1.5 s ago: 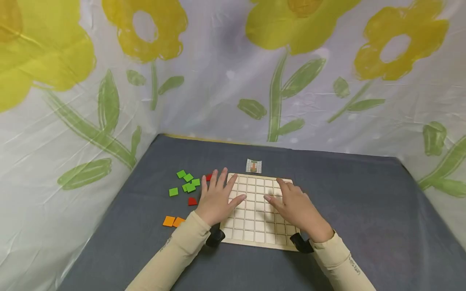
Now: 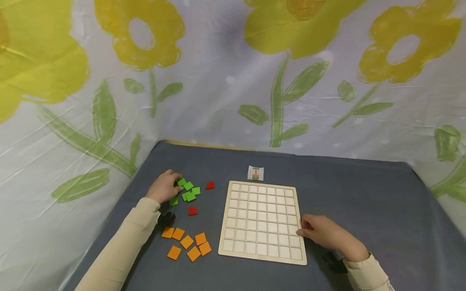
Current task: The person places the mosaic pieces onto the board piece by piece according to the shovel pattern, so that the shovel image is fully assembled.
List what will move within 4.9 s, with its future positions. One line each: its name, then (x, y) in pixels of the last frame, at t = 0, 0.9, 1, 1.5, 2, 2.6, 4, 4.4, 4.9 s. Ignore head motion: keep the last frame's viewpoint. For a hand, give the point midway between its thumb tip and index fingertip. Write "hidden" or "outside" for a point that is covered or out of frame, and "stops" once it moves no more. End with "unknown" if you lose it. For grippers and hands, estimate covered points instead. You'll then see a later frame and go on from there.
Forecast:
green square tile: (181, 182) (192, 174) (198, 172) (235, 172) (254, 175) (256, 186) stops
left hand: (179, 182) (189, 174) (195, 172) (230, 173) (250, 176) (251, 185) (246, 183) (227, 181) (197, 181)

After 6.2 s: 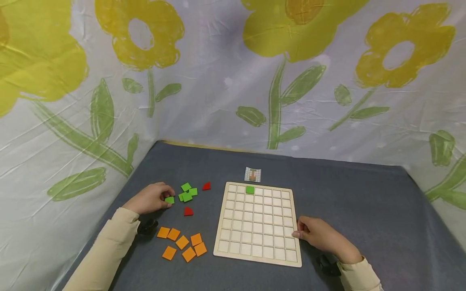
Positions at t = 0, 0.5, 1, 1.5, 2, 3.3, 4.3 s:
green square tile: (170, 200) (175, 191) (197, 182) (208, 181) (220, 179) (249, 178) (258, 188)
left hand: (170, 200) (175, 191) (195, 182) (207, 180) (220, 179) (246, 178) (255, 189)

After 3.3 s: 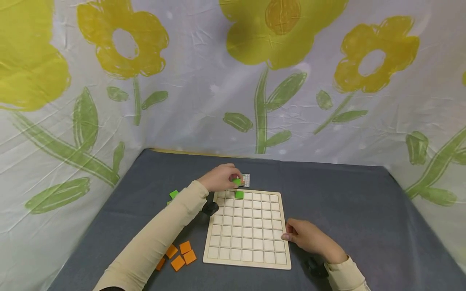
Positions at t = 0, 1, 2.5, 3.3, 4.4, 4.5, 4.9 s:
green square tile: (237, 182) (246, 192) stops
left hand: (235, 183) (244, 193) (247, 196) (219, 192) (172, 204) stops

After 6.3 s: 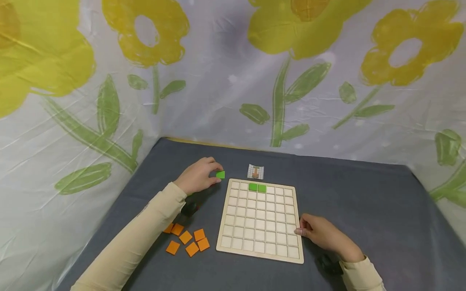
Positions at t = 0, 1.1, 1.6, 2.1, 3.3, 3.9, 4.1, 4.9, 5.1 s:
green square tile: (220, 175) (253, 173) (260, 176) (267, 181) (271, 190) stops
left hand: (217, 177) (249, 175) (257, 177) (263, 182) (266, 191) (266, 190) (264, 189) (219, 197) (212, 205)

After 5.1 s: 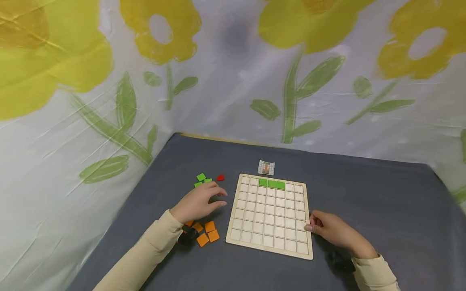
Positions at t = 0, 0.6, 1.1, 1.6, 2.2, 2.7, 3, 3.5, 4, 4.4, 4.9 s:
orange square tile: (179, 218) (179, 218) (180, 218) (182, 210) (212, 189) (239, 177) (250, 176) (264, 182) (272, 189) stops
left hand: (221, 199) (185, 216) (181, 218) (182, 209) (211, 189) (237, 178) (248, 177) (262, 182) (269, 189) stops

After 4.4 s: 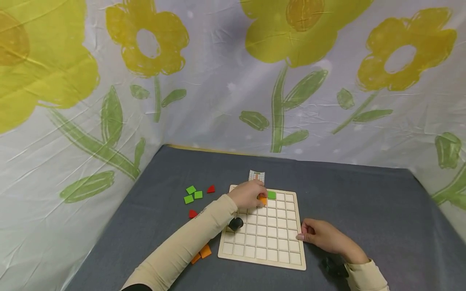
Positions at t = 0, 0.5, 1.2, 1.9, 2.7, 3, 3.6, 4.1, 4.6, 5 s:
orange square tile: (181, 235) (181, 235) (181, 235) (181, 235) (181, 235) (181, 235) (181, 235) (180, 237) (189, 226) (217, 206)
left hand: (260, 201) (260, 202) (261, 202) (259, 203) (226, 209) (210, 218) (183, 233) (180, 237) (189, 227) (215, 207)

